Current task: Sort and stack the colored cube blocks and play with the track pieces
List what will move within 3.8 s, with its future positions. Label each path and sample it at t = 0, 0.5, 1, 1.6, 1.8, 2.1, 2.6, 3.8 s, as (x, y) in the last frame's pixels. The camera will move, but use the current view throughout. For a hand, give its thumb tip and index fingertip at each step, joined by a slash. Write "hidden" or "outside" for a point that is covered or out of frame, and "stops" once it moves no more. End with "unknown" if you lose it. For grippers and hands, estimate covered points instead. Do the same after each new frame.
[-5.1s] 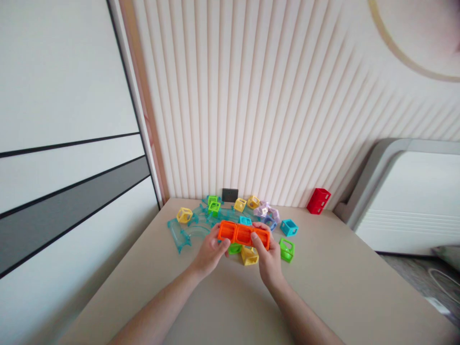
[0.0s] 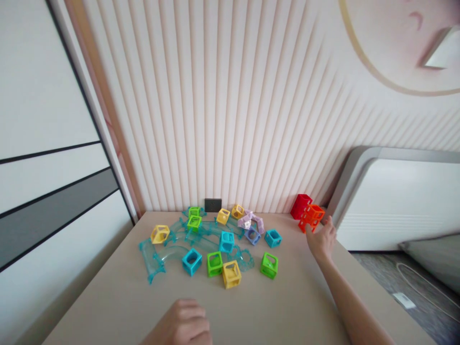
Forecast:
yellow cube block: (231, 274) (231, 274) (231, 274) (231, 274) (231, 274) (231, 274) (230, 273) (239, 265)
left hand: (210, 326)/(197, 340) (176, 260)/(182, 261) (163, 230)/(160, 221) (172, 247)/(177, 252) (200, 268)/(208, 264) (212, 276)/(223, 263) (210, 272)/(221, 265) (207, 269)/(215, 259)
right hand: (306, 223)/(326, 216) (285, 237)/(283, 231) (270, 257)/(265, 256) (253, 274)/(246, 272) (224, 275)/(220, 275) (223, 280)/(218, 264) (226, 285)/(221, 260) (241, 266)/(232, 255)

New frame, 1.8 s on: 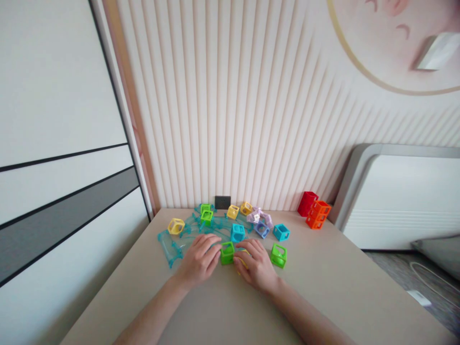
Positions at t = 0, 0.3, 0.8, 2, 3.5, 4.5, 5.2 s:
yellow cube block: (243, 261) (243, 261) (241, 261) (249, 253) (246, 260) (246, 261) (246, 251)
yellow cube block: (176, 226) (176, 226) (176, 226) (176, 226) (176, 225) (177, 224) (218, 236)
left hand: (215, 252)/(223, 249) (225, 262)/(236, 251) (224, 258)/(233, 252) (221, 255)/(228, 247) (182, 232)/(179, 225) (185, 228)/(178, 223) (211, 247)/(215, 244)
right hand: (238, 259)/(234, 259) (236, 265)/(231, 250) (239, 270)/(233, 247) (252, 251)/(244, 242) (245, 258)/(239, 248) (245, 259)/(239, 249) (243, 257)/(247, 239)

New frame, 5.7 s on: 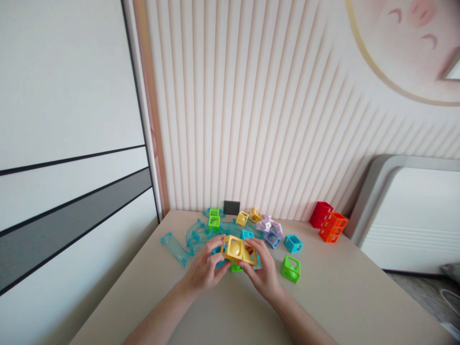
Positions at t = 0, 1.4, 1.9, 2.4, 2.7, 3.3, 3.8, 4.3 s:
yellow cube block: (249, 253) (244, 278) (241, 262) (245, 264) (247, 267) (238, 253) (236, 250) (233, 247)
yellow cube block: (233, 248) (226, 273) (227, 254) (229, 264) (230, 266) (222, 253) (220, 251) (217, 248)
yellow cube block: (242, 218) (242, 218) (242, 218) (242, 218) (242, 218) (242, 218) (241, 216) (245, 205)
left hand: (225, 262)/(226, 256) (234, 285)/(233, 258) (230, 270)/(223, 237) (236, 278)/(229, 256) (236, 280)/(229, 258) (231, 265)/(223, 245) (230, 262)/(221, 242) (228, 255)/(219, 238)
right hand: (242, 262)/(245, 243) (242, 277)/(235, 264) (241, 274)/(238, 255) (239, 277)/(241, 249) (240, 280)/(239, 254) (252, 226)/(249, 216) (240, 222)/(239, 210) (241, 208)/(245, 199)

